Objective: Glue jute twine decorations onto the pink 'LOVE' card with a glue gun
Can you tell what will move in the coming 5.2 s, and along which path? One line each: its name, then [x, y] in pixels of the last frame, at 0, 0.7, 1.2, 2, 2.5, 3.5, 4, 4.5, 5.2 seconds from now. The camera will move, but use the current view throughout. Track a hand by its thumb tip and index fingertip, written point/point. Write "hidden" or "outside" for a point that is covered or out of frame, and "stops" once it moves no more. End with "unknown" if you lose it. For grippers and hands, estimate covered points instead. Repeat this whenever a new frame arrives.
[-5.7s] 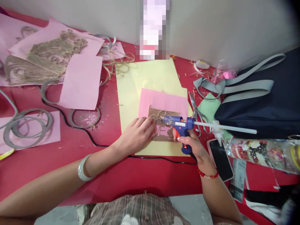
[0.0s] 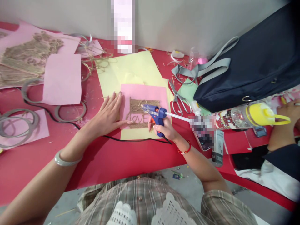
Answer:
blue hot glue gun: [157, 114] [156, 114] [156, 114] [157, 114] [161, 113] [173, 104] [124, 95] [65, 76] [71, 84]
left hand: [130, 122]/[122, 93] [130, 122]/[123, 94] [130, 122]/[123, 94] [131, 124]/[123, 95] [132, 124]/[123, 95] [134, 123]/[125, 97] [116, 119]/[122, 116] [60, 95]/[58, 87] [138, 122]/[139, 112]
right hand: [152, 127]/[150, 122] [152, 127]/[150, 123] [151, 128]/[150, 123] [152, 126]/[150, 122] [154, 125]/[153, 122] [163, 124]/[160, 118] [110, 100]/[111, 101] [175, 103]/[176, 106] [143, 108]/[146, 109]

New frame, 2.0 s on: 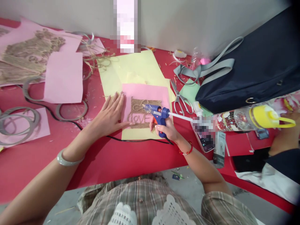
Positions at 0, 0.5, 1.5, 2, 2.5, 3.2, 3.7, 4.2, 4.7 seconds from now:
blue hot glue gun: [159, 114] [162, 113] [176, 105] [125, 95] [67, 74] [72, 82] stops
left hand: [133, 124]/[125, 94] [133, 124]/[125, 95] [135, 123]/[126, 96] [118, 119]/[123, 116] [61, 93]/[59, 85] [139, 122]/[141, 112] [139, 121]/[140, 111] [139, 121]/[140, 108] [139, 122]/[139, 108]
right hand: [154, 126]/[152, 122] [156, 125]/[155, 122] [165, 125]/[163, 119] [112, 100]/[112, 100] [177, 104]/[178, 106] [144, 108]/[147, 109] [143, 107]/[147, 108] [143, 106]/[147, 108] [141, 104]/[147, 108]

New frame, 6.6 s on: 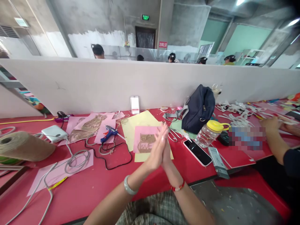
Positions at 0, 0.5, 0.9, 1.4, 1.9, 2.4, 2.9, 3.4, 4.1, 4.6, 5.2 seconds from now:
gray-handled scissors: [172, 132] [172, 132] [172, 132] [172, 132] [172, 132] [172, 132] [172, 132] [172, 132] [170, 129] [167, 123] hidden
small piece of jute twine: hidden hidden hidden hidden hidden [141, 133] [147, 134] [147, 135] [147, 133] [143, 120] [148, 123]
left hand: [166, 138]/[171, 128] [166, 155]/[161, 163] [156, 178]/[156, 183] [129, 137]/[127, 134] [130, 133]/[128, 135] [142, 132]/[138, 130] [148, 134]/[146, 136] [149, 136]/[146, 134] [148, 133]/[144, 132] [143, 119]/[138, 119] [149, 123]/[144, 123]
right hand: [160, 133]/[161, 120] [161, 151]/[169, 123] [170, 165]/[161, 151] [168, 128]/[170, 128] [171, 129]/[172, 128] [167, 130]/[168, 129] [163, 127]/[163, 128] [166, 128]/[165, 128] [174, 135]/[175, 131] [167, 128]/[161, 134] unknown

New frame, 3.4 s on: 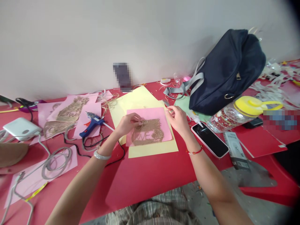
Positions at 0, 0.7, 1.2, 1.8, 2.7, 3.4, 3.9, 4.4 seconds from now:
blue hot glue gun: [93, 124] [93, 124] [93, 124] [93, 124] [93, 124] [93, 124] [88, 122] [106, 106]
blank pink paper sheet: [88, 121] [88, 121] [88, 121] [88, 121] [88, 121] [88, 121] [88, 121] [81, 116]
gray-handled scissors: [168, 107] [172, 111] [174, 108] hidden hidden [175, 108] stops
small piece of jute twine: [142, 122] [141, 120] [129, 105] [139, 110] [164, 93] [137, 132] hidden hidden
left hand: [144, 123]/[141, 121] [142, 121]/[138, 119] [129, 104]/[123, 104] [139, 110]/[132, 110] [170, 93]/[161, 92] [140, 136]/[139, 134] [121, 160]/[117, 163] [77, 129]/[65, 120]
right hand: [167, 112]/[166, 110] [177, 118]/[179, 113] [169, 115]/[160, 121] unknown

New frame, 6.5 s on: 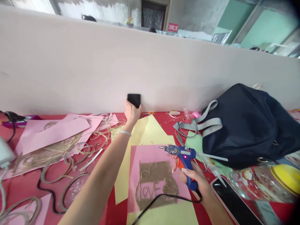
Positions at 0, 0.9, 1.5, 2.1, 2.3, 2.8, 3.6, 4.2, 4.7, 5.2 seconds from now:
blue hot glue gun: hidden [186, 155] [188, 156] [191, 156] [192, 156] [192, 158] [177, 179] [178, 180] stops
small piece of jute twine: hidden hidden hidden hidden [144, 141] [142, 143] [143, 166] stops
left hand: [141, 105]/[127, 98] [133, 106]/[130, 108] [130, 129]/[128, 129] [151, 142]/[148, 139] [145, 142]/[143, 140] [143, 144]/[140, 144] [144, 167]/[139, 161] [145, 167]/[140, 164] stops

